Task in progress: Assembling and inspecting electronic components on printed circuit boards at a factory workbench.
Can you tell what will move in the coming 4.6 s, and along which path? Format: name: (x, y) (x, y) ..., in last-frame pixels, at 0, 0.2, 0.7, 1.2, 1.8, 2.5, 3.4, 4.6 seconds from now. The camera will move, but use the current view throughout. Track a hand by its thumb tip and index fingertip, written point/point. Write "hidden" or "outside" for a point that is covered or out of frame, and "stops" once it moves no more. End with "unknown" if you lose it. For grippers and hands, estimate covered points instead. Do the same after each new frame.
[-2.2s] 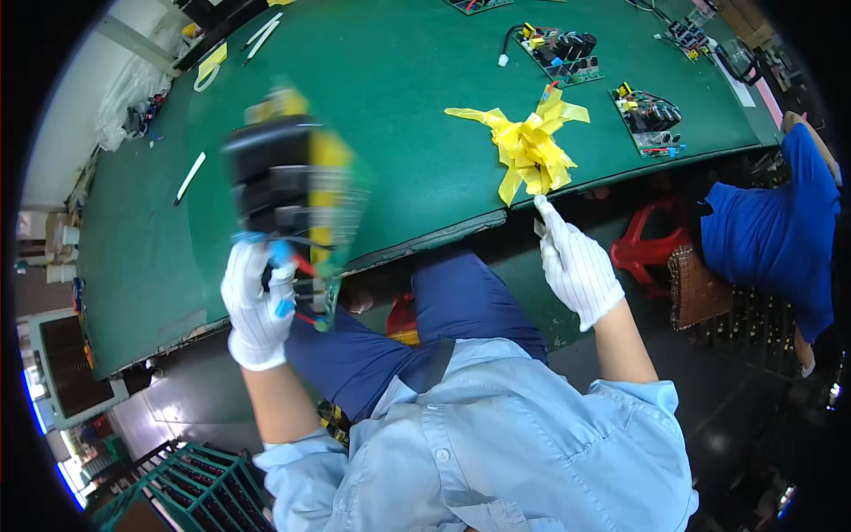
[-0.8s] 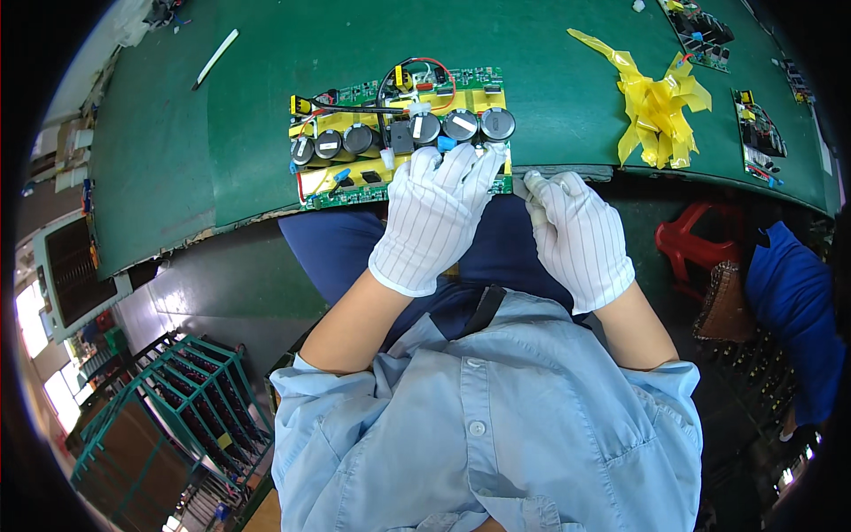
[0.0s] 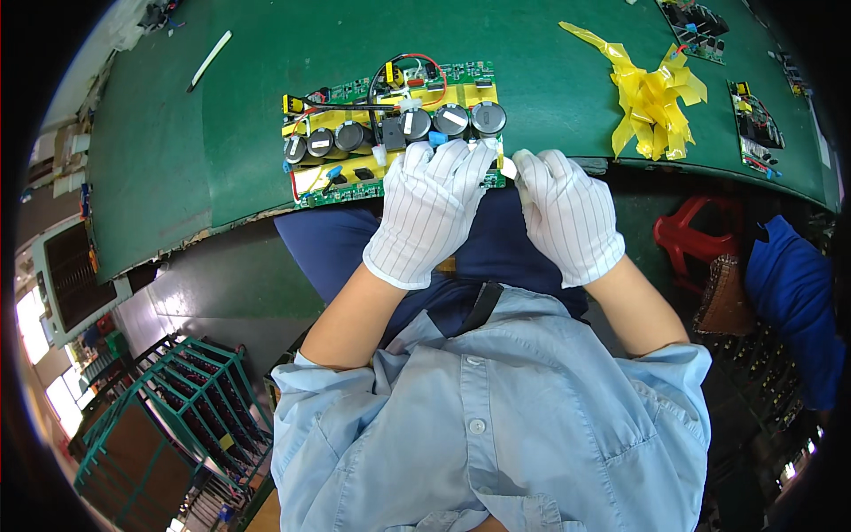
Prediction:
green circuit board with black capacitors: (396, 134) (394, 135) (397, 133) (399, 131) (392, 133) (387, 137) (396, 125) (356, 106)
metal blade with taped handle: (512, 170) (511, 163) hidden hidden hidden hidden hidden (496, 192)
long yellow tape strip: hidden hidden hidden hidden (427, 151) (419, 124) outside hidden
left hand: (467, 194)/(485, 144) (474, 190)/(487, 146) (487, 188)/(486, 144) (503, 200)/(488, 160) (499, 210)/(478, 182) (404, 170)/(351, 140) (425, 187)/(421, 183) (356, 63)/(341, 75)
right hand: (528, 185)/(519, 158) (536, 173)/(513, 141) (534, 168)/(498, 145) (525, 170)/(499, 143) (515, 141)/(473, 108) (494, 93)/(448, 72) unknown

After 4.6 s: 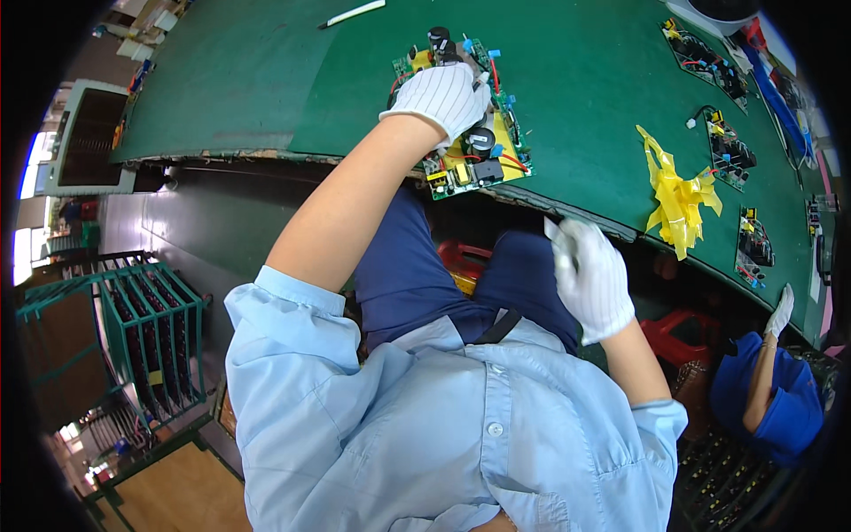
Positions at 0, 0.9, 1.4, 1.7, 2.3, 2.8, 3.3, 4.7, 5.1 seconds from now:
green circuit board with black capacitors: (463, 120) (461, 129) (462, 129) (458, 127) (460, 123) (458, 123) (460, 119) (466, 145) (469, 141)
metal blade with taped handle: (551, 230) (532, 194) hidden hidden hidden hidden (641, 282) hidden hidden
yellow tape strip: (505, 144) (505, 144) (502, 144) (498, 141) (496, 132) (674, 136) hidden hidden hidden
left hand: (483, 87)/(461, 90) (482, 97)/(458, 91) (482, 96)/(458, 89) (478, 95)/(458, 89) (480, 88)/(468, 86) (460, 63)/(460, 80) (480, 110)/(458, 90) (439, 193)/(448, 164) (447, 195)/(454, 166)
right hand: (559, 244)/(564, 225) (546, 207)/(544, 195) (546, 208)/(523, 174) (535, 201)/(517, 172) (523, 164)/(510, 139) (684, 196)/(679, 161) (644, 295)/(659, 252) (509, 194)/(498, 168) (489, 168)/(473, 155)

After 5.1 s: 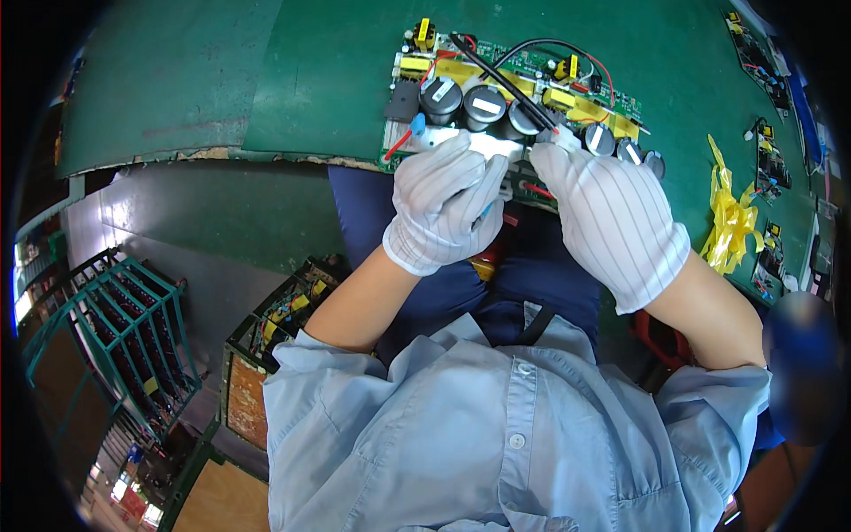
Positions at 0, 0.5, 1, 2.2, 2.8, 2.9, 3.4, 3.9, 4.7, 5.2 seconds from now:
green circuit board with black capacitors: (525, 122) (532, 115) (531, 117) (527, 125) (521, 127) (524, 131) (524, 128) (512, 123) (506, 121) (552, 127)
metal blade with taped handle: hidden hidden hidden (599, 187) (565, 178) (536, 174) (540, 173) (516, 163) (508, 158) (658, 217)
left hand: (485, 188)/(507, 162) (479, 181)/(515, 155) (474, 188)/(516, 169) (461, 180)/(484, 156) (467, 211)/(491, 191) (472, 219)/(494, 196) (508, 203)/(485, 167) (497, 188)/(483, 167) (485, 191)/(479, 160) (508, 236)/(486, 149)
right hand: (565, 180)/(544, 157) (562, 158)/(561, 148) (552, 164)/(553, 147) (603, 214)/(594, 186) (583, 199)/(595, 167) (569, 200)/(583, 168) (569, 200)/(584, 168) (556, 166)/(563, 166) (545, 170)/(550, 153) (649, 241)/(677, 223)

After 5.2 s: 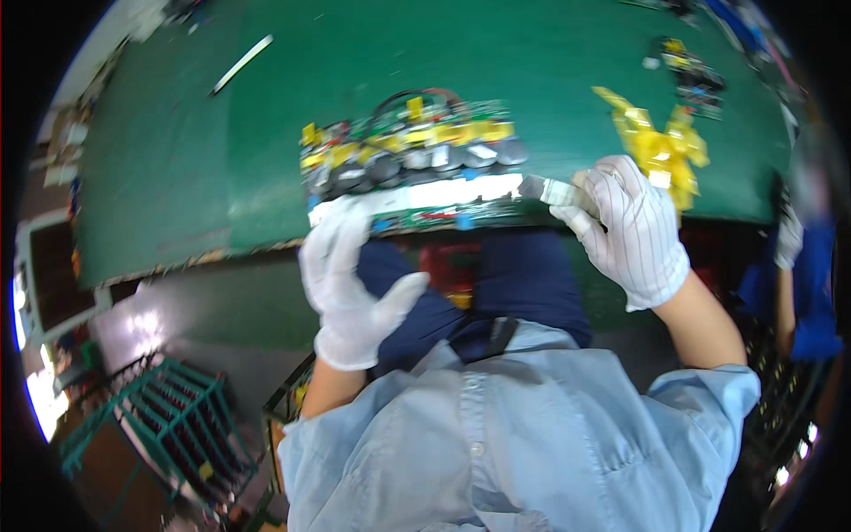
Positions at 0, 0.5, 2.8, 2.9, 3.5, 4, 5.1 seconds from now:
green circuit board with black capacitors: (415, 166) (428, 168) (417, 166) (413, 163) (391, 87) (412, 75) (435, 92)
metal blade with taped handle: (556, 192) (674, 184) (578, 227) (573, 227) (394, 51) (380, 45) (426, 40)
left hand: (419, 265)/(364, 208) (405, 246)/(389, 208) (391, 224)/(391, 151) (385, 226)/(384, 151) (353, 82)/(340, 24) (369, 66)/(326, 32) (393, 66)/(347, 46)
right hand: (559, 217)/(576, 187) (674, 193)/(686, 191) (565, 233)/(575, 210) (560, 234)/(570, 208) (402, 61)/(397, 42) (379, 64)/(417, 44) (425, 68)/(432, 47)

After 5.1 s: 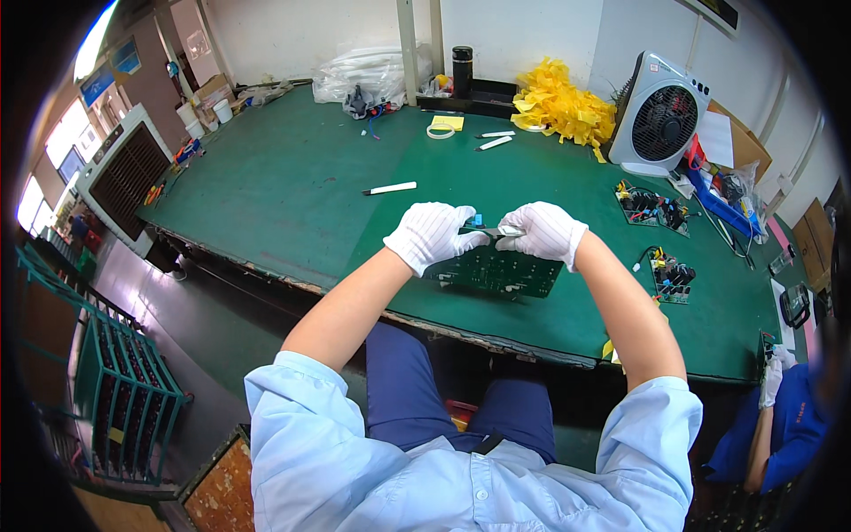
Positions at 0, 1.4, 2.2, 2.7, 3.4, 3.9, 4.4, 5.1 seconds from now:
green circuit board with black capacitors: (499, 263) (510, 283) (491, 322) (486, 327) (489, 326) (488, 326) (497, 324) (498, 322)
metal blade with taped handle: (505, 231) (452, 304) (531, 339) (521, 343) (522, 344) (522, 334) hidden hidden
left hand: (484, 239)/(463, 217) (404, 258)/(398, 232) (531, 289)/(526, 271) (531, 301)/(525, 281) (532, 297)/(527, 279) (531, 297)/(528, 281) (516, 267)/(522, 259) (513, 260)/(523, 248)
right hand: (499, 246)/(506, 237) (450, 317)/(475, 297) (534, 351)/(540, 338) (528, 358)/(532, 343) (527, 357)/(532, 343) (528, 347)/(532, 337) (528, 339)/(516, 315) (526, 323)/(519, 308)

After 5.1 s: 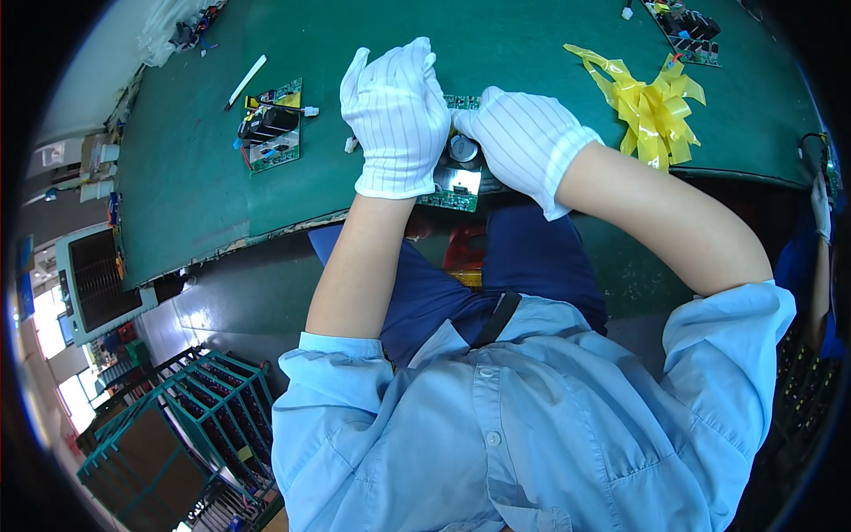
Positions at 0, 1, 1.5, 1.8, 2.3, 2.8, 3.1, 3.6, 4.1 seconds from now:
green circuit board with black capacitors: (449, 153) (467, 150) stops
short yellow tape strip: hidden hidden (454, 133) (455, 127) (472, 130) (457, 127) (453, 129) (458, 128) (671, 46)
left hand: (422, 64)/(427, 42) (398, 50)/(358, 15) (422, 134)/(414, 134) (425, 125)/(416, 132) (426, 125)/(416, 135) (420, 126)/(418, 128) (424, 130)/(417, 137) (429, 122)/(423, 129) (417, 161)/(413, 131)
right hand: (491, 139)/(474, 119) (553, 150)/(530, 131) (518, 150)/(496, 134) (524, 136)/(484, 122) (559, 126)/(495, 75) (517, 138)/(489, 120) (512, 148)/(504, 133) (532, 139)/(495, 120) (723, 126)/(694, 67)

